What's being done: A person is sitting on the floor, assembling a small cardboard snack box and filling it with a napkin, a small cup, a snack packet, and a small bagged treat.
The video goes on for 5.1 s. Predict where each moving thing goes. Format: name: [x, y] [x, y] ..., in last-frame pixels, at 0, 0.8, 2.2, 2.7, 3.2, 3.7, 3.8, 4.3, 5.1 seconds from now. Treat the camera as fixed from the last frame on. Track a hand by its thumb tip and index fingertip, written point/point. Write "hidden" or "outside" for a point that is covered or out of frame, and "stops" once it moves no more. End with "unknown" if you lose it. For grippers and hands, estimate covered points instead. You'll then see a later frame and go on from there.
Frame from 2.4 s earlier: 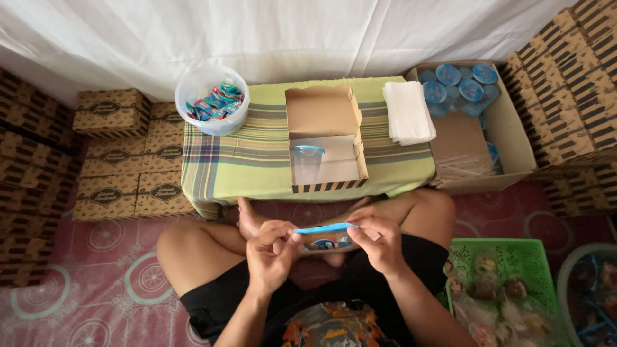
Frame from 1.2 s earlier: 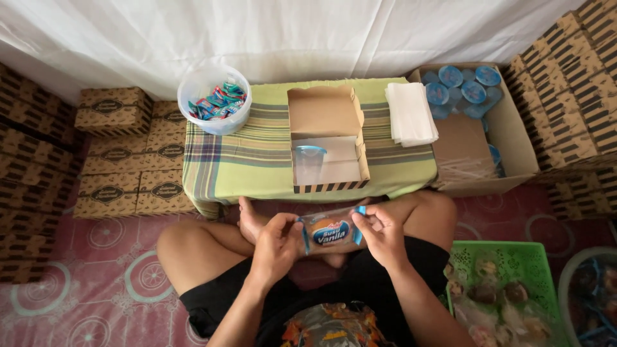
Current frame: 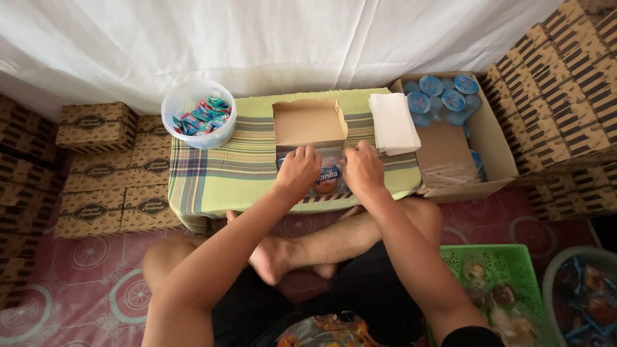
bagged green and yellow treat: hidden hidden hidden hidden hidden [542, 325] [541, 316] [535, 313] [394, 255]
left hand: [312, 161]/[311, 160] [325, 190]/[320, 170] [282, 202]/[281, 200] [285, 211]/[282, 204] [301, 246]/[279, 245] [322, 256]/[295, 238] [323, 254]/[295, 240] [323, 256]/[295, 240] [345, 264]/[346, 243]
right hand: [343, 163]/[350, 162] [346, 181]/[343, 165] [354, 192]/[360, 184] [350, 203]/[357, 196] [368, 222]/[372, 213] [492, 297]/[499, 291] [498, 307]/[505, 304] [507, 309]/[516, 304] [425, 258]/[426, 247]

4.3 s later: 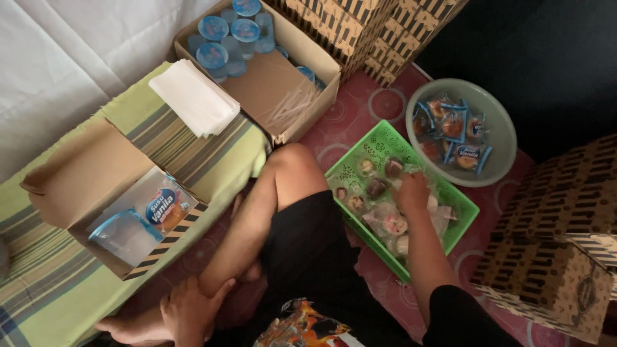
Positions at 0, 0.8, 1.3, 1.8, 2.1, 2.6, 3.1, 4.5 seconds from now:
bagged green and yellow treat: [415, 179] [273, 249] [195, 333] [186, 346] outside outside outside outside
left hand: [230, 282]/[196, 288] [233, 299]/[223, 275] [184, 332]/[181, 324] [177, 341]/[176, 336] outside/[174, 341] outside outside/[156, 344] outside/[141, 345]
right hand: [398, 190]/[402, 180] [303, 223]/[298, 213] [235, 288]/[232, 282] [234, 297]/[227, 289] [224, 304]/[221, 303] [216, 307]/[216, 306] [197, 329]/[195, 327] [220, 264]/[217, 240]

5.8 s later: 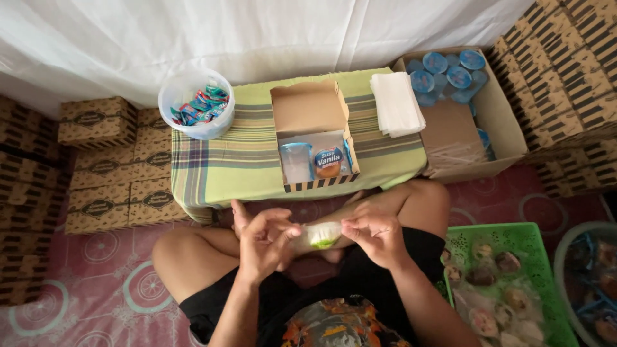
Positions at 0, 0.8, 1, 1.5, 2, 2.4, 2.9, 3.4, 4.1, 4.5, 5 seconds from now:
bagged green and yellow treat: [323, 236] [328, 246] [326, 230] [324, 234] [320, 233] [324, 229] [320, 229] [317, 234] [320, 235] [311, 238] [310, 234]
left hand: [307, 232]/[298, 222] [322, 239]/[314, 206] [309, 230]/[304, 214] [304, 239]/[305, 217] [303, 236]/[292, 212] [310, 234]/[301, 215] [305, 229]/[299, 213] [306, 236]/[304, 216] [296, 232]/[281, 210] [294, 229]/[284, 231] [289, 234]/[281, 227]
right hand: [339, 230]/[340, 228] [331, 231]/[329, 224] [342, 215]/[339, 214] [338, 222]/[339, 224] [342, 210]/[343, 217] [348, 206]/[350, 212] [345, 209]/[347, 216] [336, 238]/[329, 219] [331, 223]/[329, 225] [326, 232]/[328, 232] [327, 230]/[328, 228]

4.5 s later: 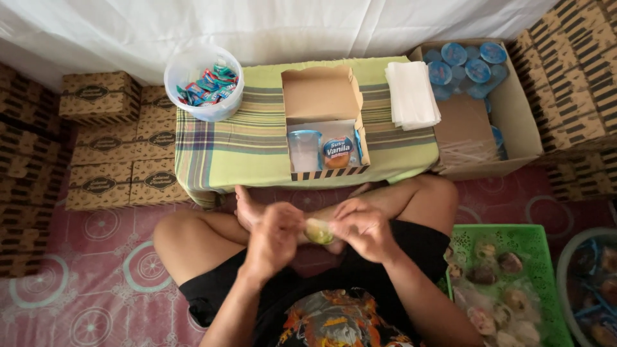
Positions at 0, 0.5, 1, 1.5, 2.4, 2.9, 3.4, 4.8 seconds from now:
bagged green and yellow treat: [319, 231] [318, 226] [323, 221] [334, 228] [334, 222] [336, 232] [337, 234] [327, 216]
left hand: [302, 221]/[293, 222] [297, 225]/[289, 218] [300, 226]/[296, 193] [328, 224]/[328, 219] [335, 233]/[323, 204] [339, 246]/[337, 224] [340, 247]/[328, 197] [307, 205]/[315, 206]
right hand: [335, 225]/[336, 226] [336, 224]/[336, 222] [337, 222]/[334, 221] [336, 228]/[336, 210] [360, 199]/[359, 192] [342, 216]/[338, 209] [338, 220]/[339, 214] [353, 195]/[349, 193]

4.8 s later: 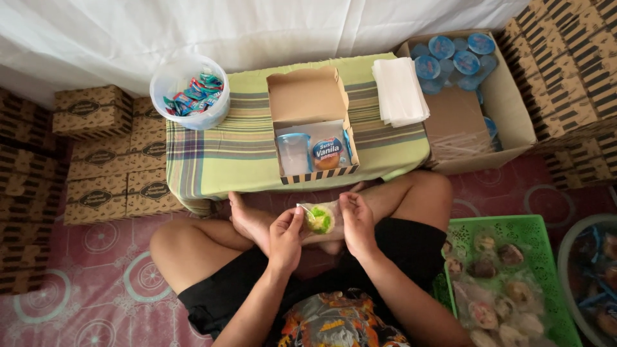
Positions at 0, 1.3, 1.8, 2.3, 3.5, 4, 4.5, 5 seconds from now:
bagged green and yellow treat: [319, 219] [330, 145] [326, 133] stops
small red and blue wrapped candy: hidden hidden hidden hidden hidden hidden [184, 96] [282, 128]
left hand: [298, 209]/[306, 210] [316, 134]/[310, 130] [322, 154]/[319, 122] [318, 148]/[316, 125] [189, 107]/[183, 97] [194, 109]/[189, 94] [180, 100]/[178, 87] [271, 140]/[275, 132]
right hand: [343, 196]/[339, 195] [327, 145]/[338, 142] [325, 127]/[338, 128] [325, 130]/[337, 124] [361, 141]/[365, 139] [360, 143]/[365, 140] [360, 143]/[366, 138] [360, 142]/[367, 147]

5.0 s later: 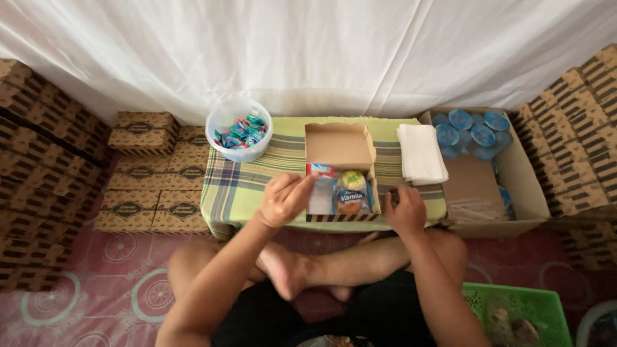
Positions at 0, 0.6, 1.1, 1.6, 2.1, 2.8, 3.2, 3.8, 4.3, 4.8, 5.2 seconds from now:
patterned cardboard snack box: [340, 176] [340, 176] [340, 176] [340, 176] [341, 175] [341, 177] [343, 182] [344, 192] [342, 193] [336, 198] [275, 220]
small red and blue wrapped candy: [321, 170] [353, 200] [353, 199] [351, 200] [351, 200] [351, 200] [351, 200] hidden hidden hidden hidden
left hand: [312, 180]/[317, 173] [350, 207]/[353, 200] [344, 198]/[351, 194] [300, 156]/[304, 161] [308, 159]/[308, 163] [301, 171]/[303, 165] [301, 174]/[305, 167] [334, 225]/[333, 188] [331, 219]/[311, 185] [313, 225]/[299, 195] [276, 251]/[268, 236]
right hand: [389, 192]/[395, 197] [387, 194]/[394, 194] [389, 194]/[395, 192] [384, 157]/[376, 160] [369, 153]/[370, 154] [377, 169]/[375, 162] [378, 175]/[376, 171] [367, 188]/[370, 167] [361, 194]/[368, 176] [361, 198]/[370, 182] [306, 245]/[317, 214]

